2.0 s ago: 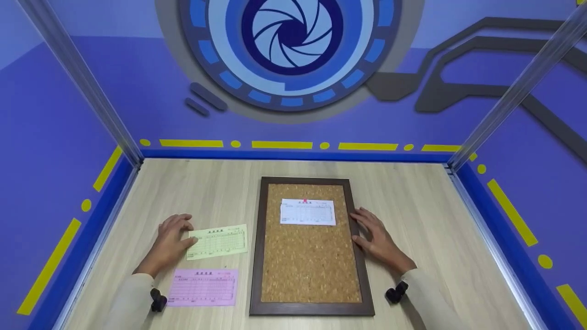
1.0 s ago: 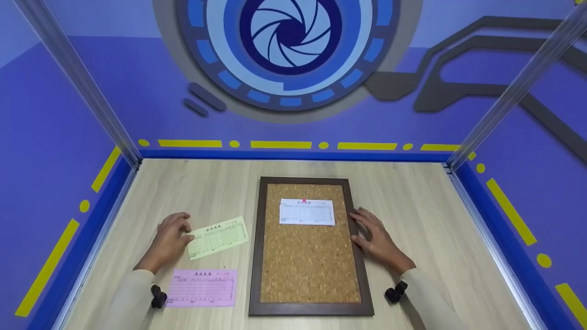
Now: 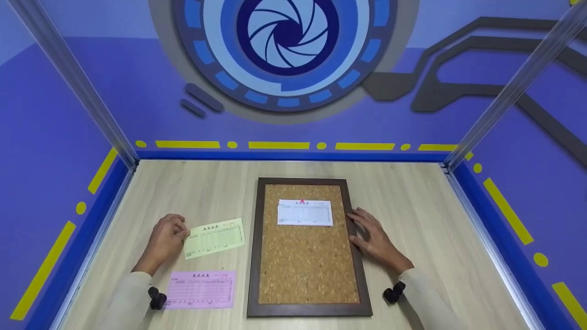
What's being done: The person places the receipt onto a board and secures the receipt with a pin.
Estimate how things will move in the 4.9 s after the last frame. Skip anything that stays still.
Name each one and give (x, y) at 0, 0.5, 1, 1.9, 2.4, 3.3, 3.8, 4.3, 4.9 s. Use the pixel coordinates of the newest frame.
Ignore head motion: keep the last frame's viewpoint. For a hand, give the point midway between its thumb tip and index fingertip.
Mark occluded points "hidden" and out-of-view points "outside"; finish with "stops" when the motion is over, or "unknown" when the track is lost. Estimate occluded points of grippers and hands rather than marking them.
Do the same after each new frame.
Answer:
light green receipt: (214, 238) (215, 238) (212, 235) (210, 225) (211, 223) (212, 217) (215, 218) (218, 219) (225, 220)
left hand: (191, 236) (194, 232) (193, 228) (188, 221) (190, 220) (190, 215) (193, 216) (196, 217) (204, 217)

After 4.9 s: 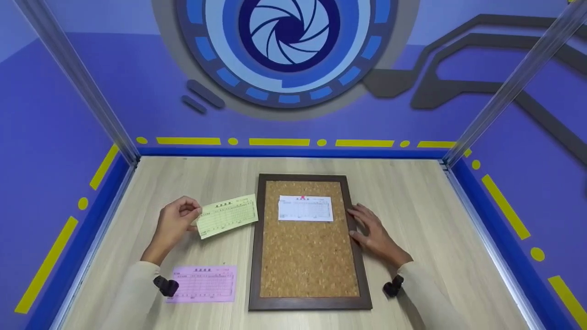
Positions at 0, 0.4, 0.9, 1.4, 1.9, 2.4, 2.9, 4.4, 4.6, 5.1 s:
light green receipt: (227, 215) (229, 216) (234, 215) (238, 215) (241, 216) (246, 216) (251, 217) (274, 217) (276, 217) (282, 217)
left hand: (206, 213) (207, 212) (212, 211) (217, 211) (220, 211) (224, 211) (230, 212) (254, 208) (256, 209) (261, 209)
right hand: (351, 224) (351, 223) (351, 223) (352, 225) (350, 224) (339, 226) (333, 226) (320, 224) stops

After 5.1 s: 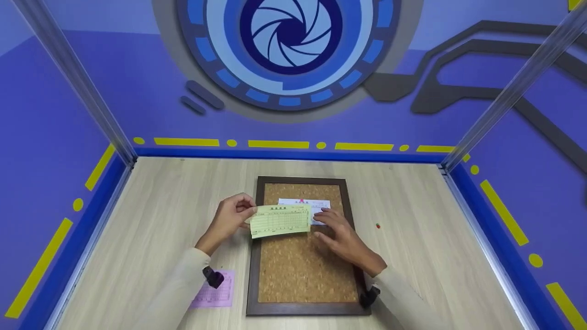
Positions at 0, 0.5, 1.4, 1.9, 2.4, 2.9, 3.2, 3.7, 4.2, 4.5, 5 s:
light green receipt: (281, 221) (284, 220) (291, 223) (295, 223) (298, 225) (300, 226) (300, 228) (300, 231) (300, 233) stops
left hand: (260, 212) (263, 212) (269, 213) (271, 212) (274, 215) (275, 216) (275, 217) (275, 220) (275, 221) stops
right hand: (317, 229) (316, 229) (323, 232) (326, 234) (329, 236) (330, 237) (329, 239) (331, 244) (331, 246) stops

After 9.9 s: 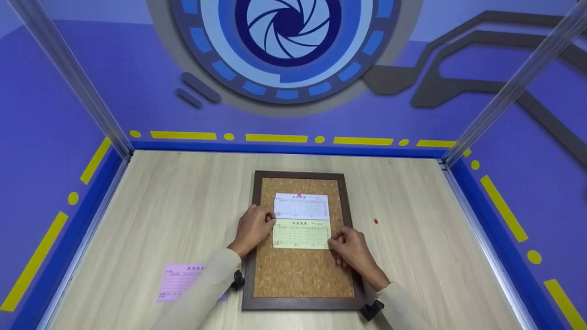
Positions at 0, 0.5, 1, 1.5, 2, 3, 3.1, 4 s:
right hand: (334, 244) (333, 243) (334, 243) (334, 243) (334, 243) (346, 234) (348, 234) (365, 225)

